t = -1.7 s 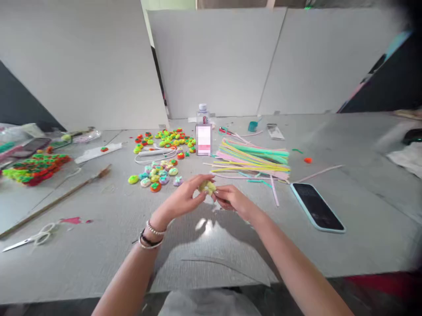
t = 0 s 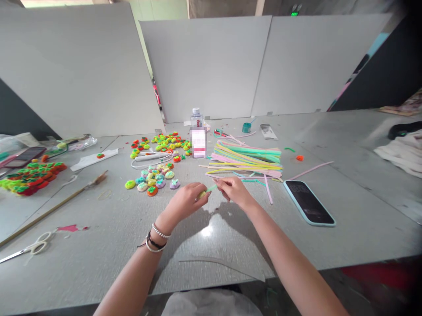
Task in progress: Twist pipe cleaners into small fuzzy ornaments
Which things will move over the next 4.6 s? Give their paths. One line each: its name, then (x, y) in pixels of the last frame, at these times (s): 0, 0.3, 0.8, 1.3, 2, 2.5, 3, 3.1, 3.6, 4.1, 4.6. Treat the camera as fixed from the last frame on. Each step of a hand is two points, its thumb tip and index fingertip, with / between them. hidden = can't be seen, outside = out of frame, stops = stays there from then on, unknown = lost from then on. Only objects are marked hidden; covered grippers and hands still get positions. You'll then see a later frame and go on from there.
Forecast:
yellow pipe cleaner ornament with mint green stem: (205, 193) (204, 192) (204, 192) (210, 186) (209, 186) (206, 186) (203, 185) (203, 187) (204, 188) (206, 187) (206, 194)
left hand: (208, 195)/(205, 199) (206, 194)/(203, 199) (211, 194)/(204, 196) (208, 195)/(212, 184) (202, 192)/(207, 188) (200, 188)/(201, 190) (207, 188)/(206, 175) (210, 189)/(210, 181) (215, 194)/(208, 180) (211, 192)/(212, 181) (213, 198)/(208, 194)
right hand: (214, 180)/(225, 194) (215, 181)/(224, 193) (212, 182)/(221, 197) (218, 176)/(225, 186) (217, 178)/(224, 186) (213, 181)/(221, 192) (215, 178)/(222, 193) (214, 179)/(221, 195) (215, 178)/(222, 194) (218, 176)/(224, 192) (211, 188)/(220, 200)

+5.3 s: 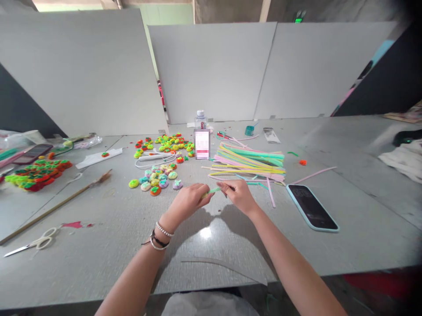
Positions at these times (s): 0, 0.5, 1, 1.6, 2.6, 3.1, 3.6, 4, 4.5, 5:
left hand: (211, 195)/(207, 197) (212, 192)/(206, 194) (212, 191)/(211, 191) (209, 191)/(204, 186) (205, 195)/(204, 193) stops
right hand: (218, 183)/(228, 196) (218, 180)/(227, 196) (221, 178)/(228, 193) (215, 186)/(216, 183) (214, 190)/(214, 192) (215, 188)/(215, 192) (213, 192)/(212, 198) (214, 192)/(212, 205) (212, 201)/(211, 209) (215, 200)/(214, 202)

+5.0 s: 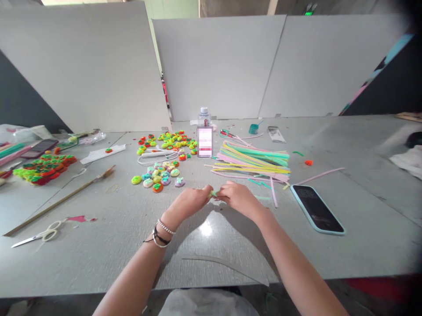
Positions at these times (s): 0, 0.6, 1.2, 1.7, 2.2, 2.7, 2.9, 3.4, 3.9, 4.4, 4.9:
yellow pipe cleaner ornament with mint green stem: (212, 193) (210, 188) (210, 188) (211, 190) (208, 187) (208, 187) (211, 188) (211, 190) (209, 199) (214, 187) (206, 177)
left hand: (209, 197)/(207, 194) (214, 192)/(213, 194) (213, 191)/(213, 189) (214, 199)/(217, 194) (210, 194)/(212, 191) (213, 195)/(211, 192) (215, 195)/(211, 191) (216, 190)/(215, 199) (210, 186)/(213, 206) (211, 183)/(217, 192) (211, 183)/(214, 188)
right hand: (217, 198)/(216, 201) (216, 192)/(219, 195) (216, 190)/(220, 190) (217, 184)/(222, 194) (214, 189)/(212, 189) (216, 191)/(217, 186) (215, 189)/(223, 185) (214, 186)/(224, 180) (218, 192)/(226, 190) (221, 191)/(219, 198) (213, 194)/(207, 195)

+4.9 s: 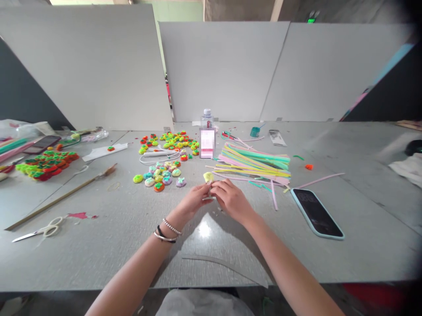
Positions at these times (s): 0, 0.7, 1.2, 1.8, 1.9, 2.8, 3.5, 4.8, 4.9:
yellow pipe cleaner ornament with mint green stem: (208, 177) (204, 176) (219, 181) (224, 180) (225, 179) (215, 185) stops
left hand: (213, 184)/(216, 189) (208, 180)/(211, 186) (220, 188)/(224, 195) (216, 186)/(215, 180) (214, 182)/(220, 188) (217, 184)/(217, 191) (215, 184)/(213, 191) stops
right hand: (215, 195)/(209, 195) (221, 191)/(214, 184) (223, 179)/(218, 176) (229, 184)/(222, 182) (231, 184)/(223, 184) (219, 184)/(224, 196) (220, 184)/(220, 192) (217, 188)/(224, 196) (217, 188)/(225, 196)

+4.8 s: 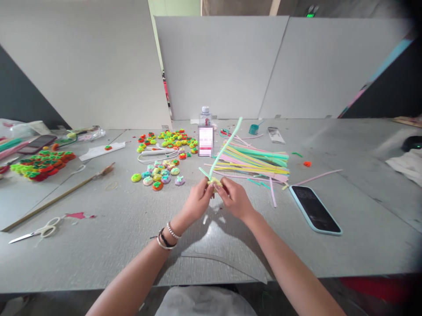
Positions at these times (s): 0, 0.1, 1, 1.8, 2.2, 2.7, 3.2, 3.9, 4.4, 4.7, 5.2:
yellow pipe cleaner ornament with mint green stem: (214, 183) (214, 183) (218, 181) (217, 182) (214, 178) (213, 180) (213, 180) (214, 180) (213, 181) (214, 182) (206, 179)
left hand: (214, 185)/(213, 191) (214, 184)/(213, 191) (216, 183)/(217, 197) (215, 183)/(217, 196) (215, 182)/(215, 180) (214, 185)/(216, 182) (213, 185)/(212, 176) (209, 182)/(213, 176) (213, 182)/(212, 180) (212, 181)/(212, 181) (204, 173)/(207, 176)
right hand: (216, 186)/(223, 194) (216, 186)/(224, 194) (220, 182)/(226, 192) (219, 180)/(217, 193) (217, 181)/(212, 193) (218, 182)/(214, 177) (219, 179)/(215, 179) stops

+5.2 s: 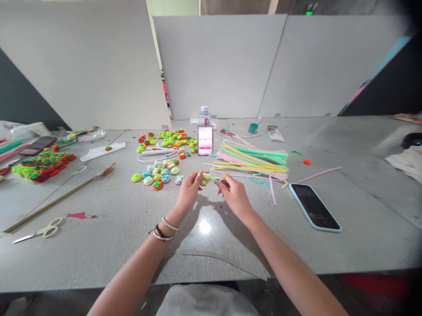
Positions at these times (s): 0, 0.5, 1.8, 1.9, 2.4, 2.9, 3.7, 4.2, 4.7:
left hand: (203, 172)/(207, 175) (207, 174)/(207, 187) (204, 172)/(212, 175) (205, 173)/(212, 175) (207, 177)/(213, 177) (212, 179)/(213, 183) (209, 180)/(210, 170) (208, 175)/(213, 182) (209, 176)/(216, 184)
right hand: (216, 181)/(214, 180) (216, 180)/(216, 183) (212, 184)/(211, 192) (212, 184)/(211, 192) (210, 188)/(208, 198) (215, 180)/(212, 188) (215, 180)/(215, 177) (215, 181)/(211, 179) (215, 181)/(212, 180)

